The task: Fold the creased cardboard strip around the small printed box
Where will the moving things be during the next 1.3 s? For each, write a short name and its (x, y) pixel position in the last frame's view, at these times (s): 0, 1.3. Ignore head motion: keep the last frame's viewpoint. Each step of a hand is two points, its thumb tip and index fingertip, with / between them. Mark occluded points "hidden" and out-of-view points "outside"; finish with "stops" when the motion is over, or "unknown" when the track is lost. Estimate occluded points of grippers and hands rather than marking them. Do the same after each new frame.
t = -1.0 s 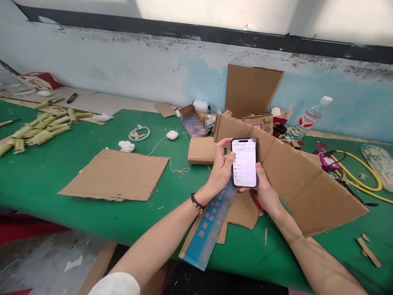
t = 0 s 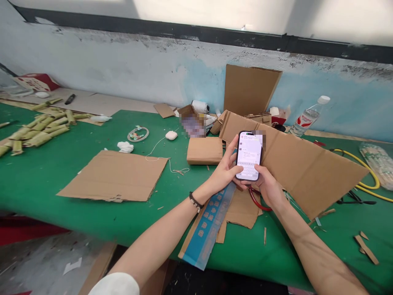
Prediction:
left hand: (251, 168)/(236, 136) (247, 161)/(242, 140)
right hand: (251, 163)/(242, 161) (258, 158)/(245, 158)

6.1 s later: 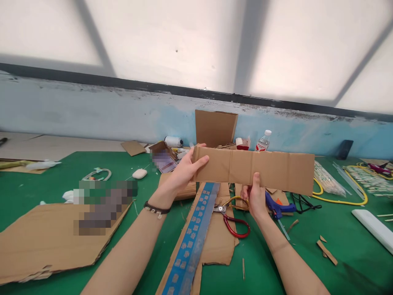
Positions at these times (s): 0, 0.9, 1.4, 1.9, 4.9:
creased cardboard strip: (253, 168) (227, 154) (250, 173) (250, 171) (238, 156)
left hand: (211, 155)/(208, 147) (205, 150)/(203, 142) (227, 169)/(226, 170) (224, 165)/(221, 176) (243, 200)/(238, 216)
right hand: (256, 172)/(247, 192) (264, 167)/(263, 164) (243, 176)/(238, 182) (234, 183)/(236, 183) (259, 170)/(267, 162)

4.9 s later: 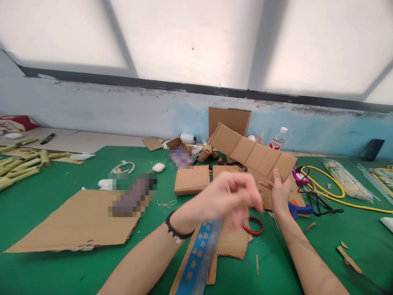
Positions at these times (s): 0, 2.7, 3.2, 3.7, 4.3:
creased cardboard strip: (252, 153) (235, 154) (231, 157) (259, 159) (243, 162)
left hand: (268, 197)/(258, 213) (226, 150)/(230, 154) unknown
right hand: (274, 168)/(282, 161) (251, 188)/(253, 169) (243, 188)/(246, 167) (271, 168)/(271, 166) (265, 173)/(267, 170)

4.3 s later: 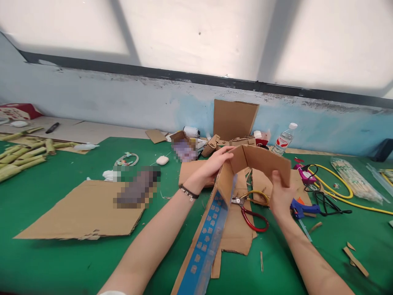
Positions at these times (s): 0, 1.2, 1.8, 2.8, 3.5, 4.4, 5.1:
creased cardboard strip: (251, 158) (292, 168) (292, 168) (297, 165) (250, 171) (244, 168) (250, 172)
left hand: (236, 155)/(237, 150) (241, 155)/(228, 142) (244, 152)/(232, 143) (244, 167)/(236, 149) (233, 179)/(236, 183) (224, 171)/(231, 170) (220, 170)/(216, 166)
right hand: (274, 170)/(275, 167) (301, 168)/(301, 172) (302, 168)/(302, 173) (301, 169)/(303, 167) (275, 168)/(278, 165) (290, 167)/(280, 164) (283, 165)/(283, 165)

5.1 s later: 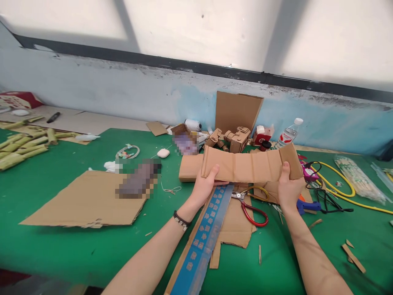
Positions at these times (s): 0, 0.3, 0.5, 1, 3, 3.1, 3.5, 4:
creased cardboard strip: (252, 167) (247, 167) (247, 162) (248, 158) (242, 163) (242, 163) (244, 163) (204, 168)
left hand: (221, 164)/(217, 160) (223, 166)/(218, 161) (215, 162)/(209, 156) (208, 157)/(213, 154) (216, 162)/(220, 161) (217, 163)/(222, 161) (219, 162)/(218, 159) (234, 174)/(235, 172)
right hand: (287, 161)/(286, 161) (280, 164)/(283, 154) (278, 163)/(283, 156) (295, 162)/(283, 157) (283, 161)/(280, 159) (287, 161)/(280, 159) (294, 161)/(286, 157) (260, 172)/(252, 171)

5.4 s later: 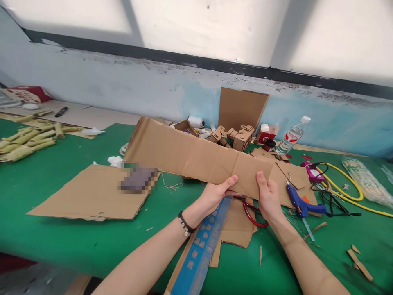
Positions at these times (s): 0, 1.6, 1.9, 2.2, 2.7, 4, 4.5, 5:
creased cardboard strip: (201, 160) (254, 157) (258, 161) (266, 166) (248, 174) (237, 170) (246, 173) (246, 172)
left hand: (239, 176)/(237, 172) (218, 158)/(217, 159) (216, 156)/(215, 155) (230, 168)/(229, 162) (244, 182)/(235, 159) (215, 161)/(227, 156) (228, 181)/(234, 162) (231, 182)/(233, 158)

